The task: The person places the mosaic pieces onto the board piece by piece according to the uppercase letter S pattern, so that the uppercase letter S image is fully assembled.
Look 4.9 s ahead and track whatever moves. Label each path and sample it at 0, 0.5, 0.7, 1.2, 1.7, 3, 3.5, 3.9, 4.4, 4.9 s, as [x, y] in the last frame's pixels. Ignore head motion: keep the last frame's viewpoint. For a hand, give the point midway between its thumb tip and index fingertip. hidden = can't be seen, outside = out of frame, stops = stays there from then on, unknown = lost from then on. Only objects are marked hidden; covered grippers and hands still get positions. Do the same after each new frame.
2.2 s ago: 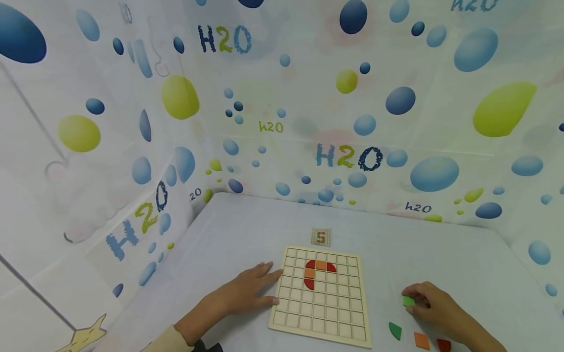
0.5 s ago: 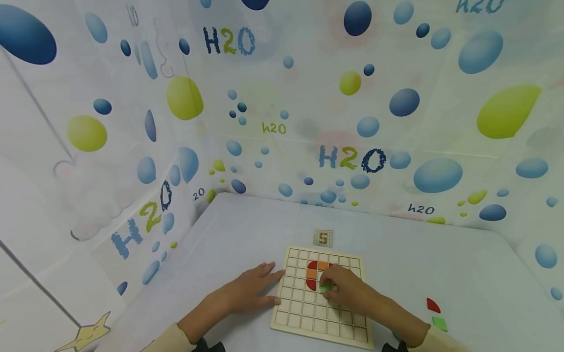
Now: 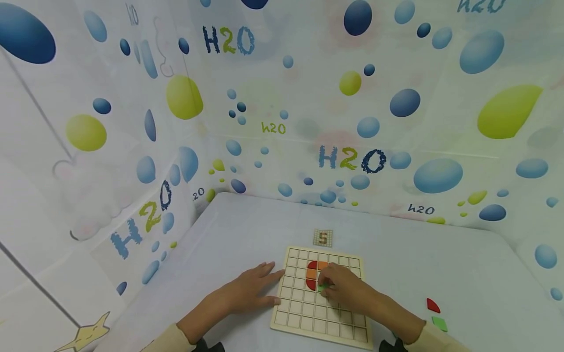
red quarter-circle tile: [433, 305] [433, 305] [433, 305] [433, 305] [433, 305] [432, 304] [431, 302] [407, 291] [364, 281] [338, 285]
right hand: [312, 292] [311, 292] [312, 292] [332, 283] [397, 274] [417, 304] [416, 303] [393, 293] [353, 285] [326, 289]

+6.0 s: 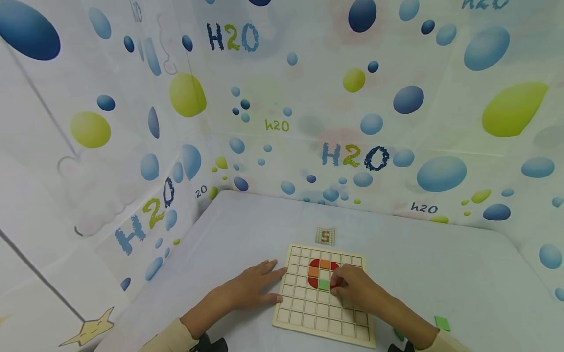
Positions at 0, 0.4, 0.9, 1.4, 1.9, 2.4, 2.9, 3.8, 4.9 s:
light green square tile: [442, 323] [442, 323] [442, 323] [442, 323] [442, 323] [443, 323] [439, 319] [389, 295] [335, 296]
right hand: [325, 292] [327, 292] [366, 284] [422, 298] [429, 318] [430, 323] [427, 321] [378, 296] [326, 305]

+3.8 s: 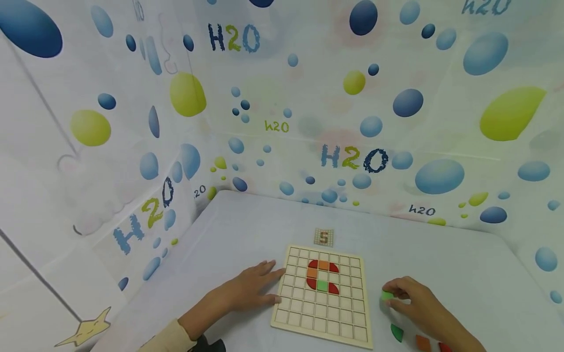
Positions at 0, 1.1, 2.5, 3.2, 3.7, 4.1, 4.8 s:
light green square tile: [387, 296] [334, 297] stops
red quarter-circle tile: [444, 347] [444, 347] [444, 347] [444, 347] [446, 346] [448, 342] [436, 325]
right hand: [376, 298] [325, 306] [377, 302] [432, 339] [436, 345] [435, 341] [423, 329]

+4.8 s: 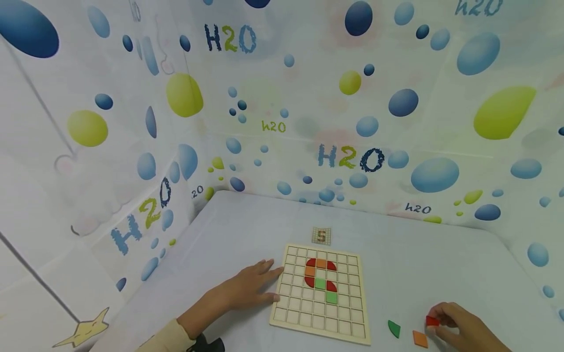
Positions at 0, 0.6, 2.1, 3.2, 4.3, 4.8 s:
red quarter-circle tile: [432, 321] [381, 295] [330, 306] stops
right hand: [419, 325] [371, 300] [321, 312] stops

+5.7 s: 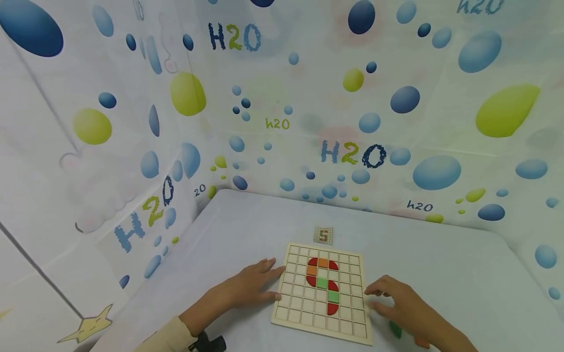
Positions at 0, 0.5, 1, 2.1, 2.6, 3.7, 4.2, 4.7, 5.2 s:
orange square tile: [422, 343] [422, 343] [422, 339] [416, 323] [379, 300] [323, 304] stops
right hand: [358, 301] [414, 314] [412, 333] [406, 324] [369, 302] [312, 307] [309, 310] [310, 313] [327, 310]

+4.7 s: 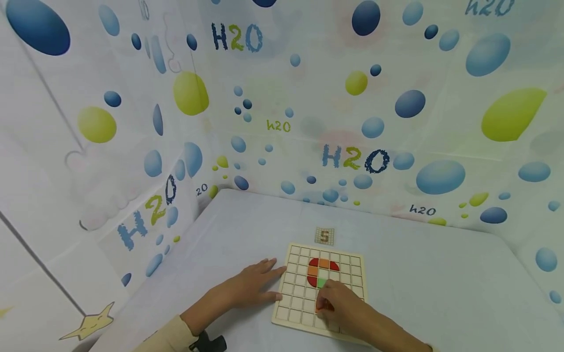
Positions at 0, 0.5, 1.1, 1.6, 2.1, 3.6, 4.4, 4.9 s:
dark green quarter-circle tile: [397, 329] [397, 329] [397, 329] [397, 328] [397, 327] [362, 297] [314, 304] [310, 304]
right hand: [311, 314] [328, 311] [372, 317] [381, 327] [386, 330] [352, 302] [307, 309] [302, 312]

